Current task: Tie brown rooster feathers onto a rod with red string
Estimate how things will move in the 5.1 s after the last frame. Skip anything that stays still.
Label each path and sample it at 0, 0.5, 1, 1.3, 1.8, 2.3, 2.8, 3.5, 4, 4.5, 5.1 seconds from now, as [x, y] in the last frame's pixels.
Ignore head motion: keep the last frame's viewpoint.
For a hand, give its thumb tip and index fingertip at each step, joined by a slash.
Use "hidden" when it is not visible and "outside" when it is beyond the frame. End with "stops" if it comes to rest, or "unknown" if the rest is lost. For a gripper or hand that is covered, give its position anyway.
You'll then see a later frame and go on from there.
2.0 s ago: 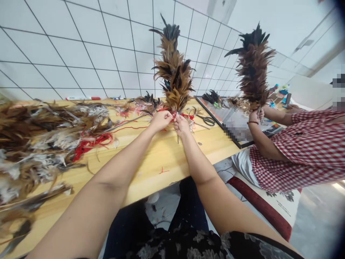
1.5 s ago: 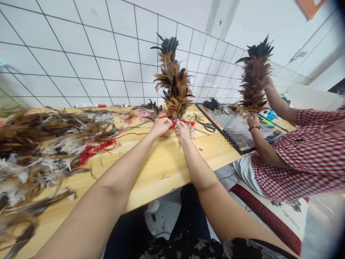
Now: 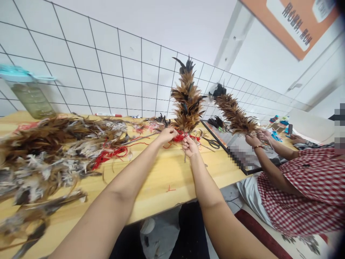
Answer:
brown feather duster on a rod: [188, 101] [188, 100] [198, 102] [212, 111] [211, 116] [208, 116] [190, 106] [177, 110] [164, 111] [166, 112] [163, 110]
red binding string: [143, 143] [140, 143] [171, 151] [178, 139] [188, 145] [180, 153] [178, 154] [174, 157] [170, 159] stops
left hand: [177, 134]/[177, 136] [172, 128]/[172, 131] [167, 127]/[170, 128] [174, 137]/[175, 138] [189, 146]/[188, 146] [179, 136]/[179, 136] [180, 142]/[181, 139] [177, 140]/[178, 142] [177, 139]/[176, 142] [177, 141]/[176, 142] [175, 141]/[175, 142]
right hand: [184, 135]/[184, 136] [185, 135]/[184, 136] [192, 134]/[190, 135] [202, 133]/[198, 133] [202, 131]/[201, 139] [199, 129]/[198, 134] [187, 133]/[186, 136] unknown

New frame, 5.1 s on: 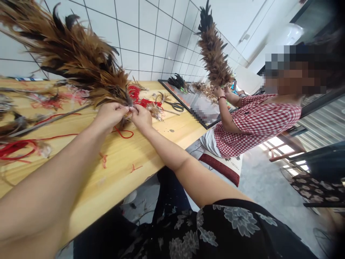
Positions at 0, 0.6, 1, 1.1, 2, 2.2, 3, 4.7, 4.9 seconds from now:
brown feather duster on a rod: [81, 58] [86, 56] [107, 50] [110, 49] [72, 47] [70, 50] [126, 52] [38, 14] [39, 18]
red binding string: [126, 135] [126, 133] [127, 133] [127, 133] [120, 131] [119, 132] [119, 135] [122, 133] [122, 133]
right hand: [130, 107]/[130, 109] [130, 105]/[129, 106] [131, 95]/[131, 103] [132, 96]/[131, 102] [106, 111]/[109, 108] [108, 109]/[112, 111] [116, 104]/[126, 112] [130, 107]/[128, 107] [126, 109]/[125, 108]

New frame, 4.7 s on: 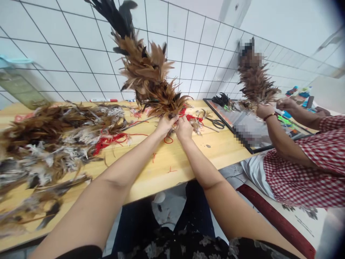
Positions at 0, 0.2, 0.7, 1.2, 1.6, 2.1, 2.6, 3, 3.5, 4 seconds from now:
brown feather duster on a rod: [148, 72] [148, 73] [160, 78] [157, 79] [168, 84] [178, 91] [186, 94] [185, 89] [173, 88] [191, 89]
red binding string: [168, 140] [168, 140] [168, 141] [167, 140] [167, 142] [170, 144] [174, 144] [176, 142] [178, 141] hidden
left hand: [181, 116]/[177, 115] [180, 116]/[177, 116] [176, 121]/[171, 123] [175, 126]/[176, 127] [177, 127]/[176, 129] [185, 131]/[184, 132] [188, 132]/[185, 133] [188, 129]/[184, 130] [189, 128]/[184, 131] unknown
right hand: [178, 121]/[177, 120] [175, 122]/[174, 121] [173, 118]/[175, 120] [171, 127]/[172, 123] [167, 132]/[170, 127] [177, 134]/[182, 129] [181, 130]/[184, 127] [179, 130]/[183, 126] [179, 126]/[181, 127] [188, 118]/[188, 127]

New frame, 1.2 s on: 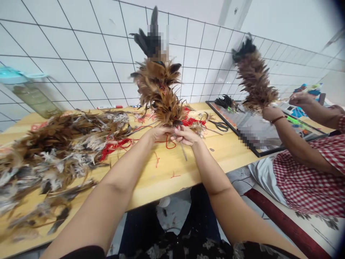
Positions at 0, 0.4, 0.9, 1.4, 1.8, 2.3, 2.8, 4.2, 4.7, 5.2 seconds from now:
brown feather duster on a rod: [159, 86] [170, 89] [180, 96] [188, 98] [187, 94] [174, 94] [192, 94] [145, 126] [123, 134] [198, 95]
red binding string: [170, 145] [170, 147] [173, 148] [177, 148] [179, 146] [181, 145] hidden hidden hidden [151, 126]
left hand: [177, 130]/[179, 132] [179, 132]/[179, 133] [188, 136]/[187, 136] [191, 136]/[188, 137] [191, 133]/[187, 134] [192, 133]/[187, 135] unknown
right hand: [173, 132]/[175, 128] [169, 137]/[173, 132] [180, 138]/[185, 134] [184, 135]/[186, 131] [182, 134]/[186, 130] [181, 130]/[184, 132] [190, 122]/[191, 131] [188, 136]/[183, 133] [184, 137]/[179, 138] [203, 121]/[199, 128]

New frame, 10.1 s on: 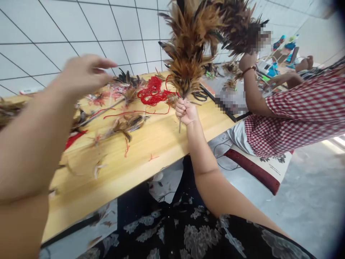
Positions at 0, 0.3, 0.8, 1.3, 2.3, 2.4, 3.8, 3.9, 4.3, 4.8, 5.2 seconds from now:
brown feather duster on a rod: [191, 42] [182, 42] [191, 58] [166, 62] [199, 55] [198, 57] [170, 59] [167, 60] [159, 65] [157, 65] [155, 58]
red binding string: [148, 112] [159, 112] [148, 114] [157, 116] [165, 128] [165, 138] [162, 134] [164, 133] stops
small bunch of brown feathers: [128, 126] [128, 126] [128, 126] [128, 126] [128, 126] [128, 126] [168, 94] [170, 92] [165, 92] [164, 92] [162, 90]
right hand: [179, 102]/[184, 104] [177, 103]/[182, 105] [179, 101]/[185, 103] [174, 103]/[172, 107] [183, 97]/[187, 101] [185, 97]/[187, 101] [173, 98]/[173, 103] [171, 100]/[172, 104] [168, 98]/[171, 105] [166, 96]/[169, 106] [165, 96]/[169, 106]

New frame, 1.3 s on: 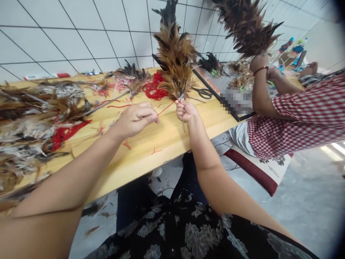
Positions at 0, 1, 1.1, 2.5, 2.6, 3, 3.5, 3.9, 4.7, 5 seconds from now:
brown feather duster on a rod: [175, 56] [209, 51] [209, 53] [180, 53] [177, 53] [168, 58] [167, 57] [165, 51] [166, 47] [176, 50]
red binding string: [164, 109] [171, 122] [170, 132] [166, 129] [168, 128] [169, 129] stops
small bunch of brown feathers: [133, 118] [133, 118] [133, 118] [176, 88] [177, 87] [172, 87] [171, 87] [170, 84] [170, 86] hidden
left hand: [160, 117]/[157, 124] [154, 145]/[158, 149] [152, 157]/[156, 162] [180, 96]/[172, 98] [182, 97]/[176, 99] [179, 97]/[171, 99] [177, 93]/[169, 97] stops
right hand: [180, 99]/[178, 102] [190, 93]/[193, 97] [191, 93]/[194, 97] [179, 93]/[179, 98] [177, 96]/[178, 100] [174, 93]/[177, 100] [173, 91]/[175, 101] [172, 91]/[176, 101] [170, 94]/[173, 104] [174, 89]/[179, 103]

